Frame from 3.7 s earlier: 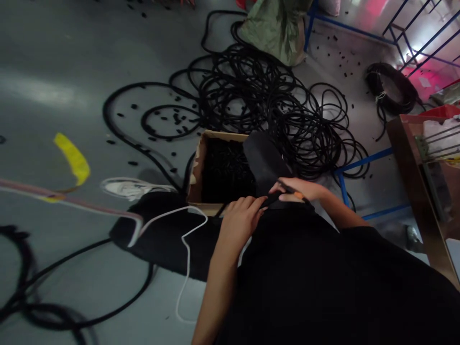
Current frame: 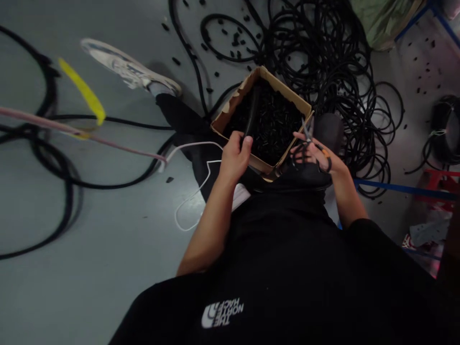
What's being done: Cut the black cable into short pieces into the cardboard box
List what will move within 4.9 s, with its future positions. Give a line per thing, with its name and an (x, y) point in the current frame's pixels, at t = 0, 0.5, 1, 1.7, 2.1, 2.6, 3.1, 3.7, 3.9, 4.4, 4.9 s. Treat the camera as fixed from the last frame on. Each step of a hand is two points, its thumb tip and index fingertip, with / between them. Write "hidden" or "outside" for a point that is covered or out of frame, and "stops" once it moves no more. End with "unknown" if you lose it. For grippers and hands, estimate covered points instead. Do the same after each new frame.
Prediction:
scissors with black and orange handles: (310, 144) (279, 153) (272, 161) (248, 151) (252, 154) (253, 154) (258, 153) (270, 148) (272, 148) (284, 148) (289, 150)
long black cable: (251, 123) (262, 135) (248, 132) (205, 134) (212, 132) (214, 134) (219, 135) (227, 137) (230, 138) (223, 135) (243, 140)
left hand: (251, 136)/(248, 142) (269, 144)/(257, 148) (270, 148)/(251, 149) (235, 132)/(213, 144) (250, 133)/(222, 143) (250, 135)/(223, 144) (254, 137)/(227, 145) (266, 135)/(245, 140) (268, 137)/(247, 142) (239, 130)/(235, 139) unknown
right hand: (303, 145)/(292, 140) (269, 152)/(266, 150) (261, 164)/(263, 161) (282, 140)/(279, 141) (285, 173)/(275, 162) (279, 185)/(266, 173) (270, 168)/(261, 159) (271, 167)/(265, 150) (271, 164)/(265, 150) (269, 158)/(276, 161) (279, 165)/(285, 165)

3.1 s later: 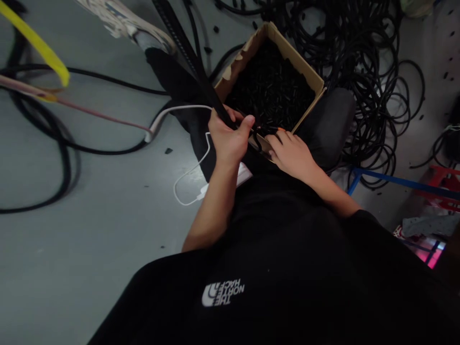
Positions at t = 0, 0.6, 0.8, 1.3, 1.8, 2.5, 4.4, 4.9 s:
scissors with black and orange handles: (262, 131) (275, 126) (277, 127) (290, 128) (296, 131) (285, 138) stops
long black cable: (218, 105) (228, 108) (231, 109) (223, 106) (245, 115) (267, 124) (277, 127) (275, 125)
left hand: (258, 112)/(228, 118) (272, 111)/(247, 115) (274, 113)/(250, 117) (241, 101)/(236, 112) unknown
right hand: (274, 149)/(264, 138) (274, 148)/(268, 128) (275, 145)/(269, 129) (273, 138)/(280, 142) (284, 147)/(290, 147) (275, 153)/(282, 151) (269, 146)/(268, 129) (266, 139)/(271, 121)

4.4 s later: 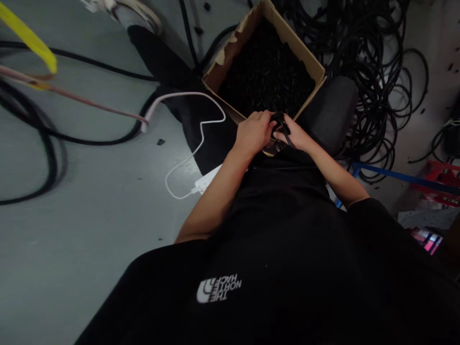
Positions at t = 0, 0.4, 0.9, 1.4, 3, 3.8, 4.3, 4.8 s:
scissors with black and orange handles: (284, 129) (283, 128) (282, 127) (286, 129) (282, 115) (284, 108) (283, 114) (283, 115)
long black cable: (275, 118) (273, 116) (272, 116) (276, 118) hidden (259, 100) (266, 110) (263, 110)
right hand: (267, 138)/(266, 120) (264, 130)/(269, 111) (276, 132)/(272, 110) (278, 134)/(274, 121) (277, 123)/(276, 120) (271, 118)/(273, 113) (276, 125)/(277, 120) (272, 124)/(274, 120)

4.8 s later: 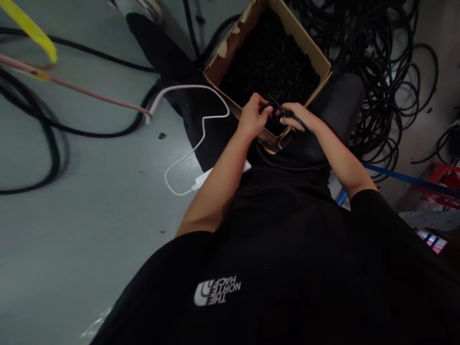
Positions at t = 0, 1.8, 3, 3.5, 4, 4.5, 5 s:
left hand: (281, 100)/(275, 103) (283, 107)/(264, 108) (281, 105)/(263, 107) unknown
right hand: (274, 121)/(277, 117) (281, 122)/(277, 115) (267, 113)/(274, 117) (269, 118)/(276, 117) (274, 120)/(275, 121) (275, 123)/(273, 121) (277, 124)/(275, 123)

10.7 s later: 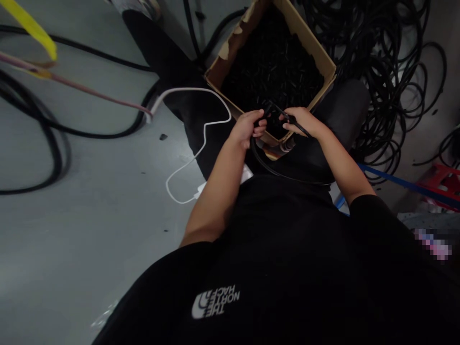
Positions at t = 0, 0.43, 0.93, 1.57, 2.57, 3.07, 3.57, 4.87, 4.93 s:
left hand: (273, 106)/(262, 117) (284, 110)/(264, 114) (280, 106)/(266, 111) (276, 107)/(266, 113) (273, 108)/(265, 117) (277, 110)/(271, 118) (280, 113)/(266, 115) (281, 117)/(263, 115) (282, 120)/(265, 116)

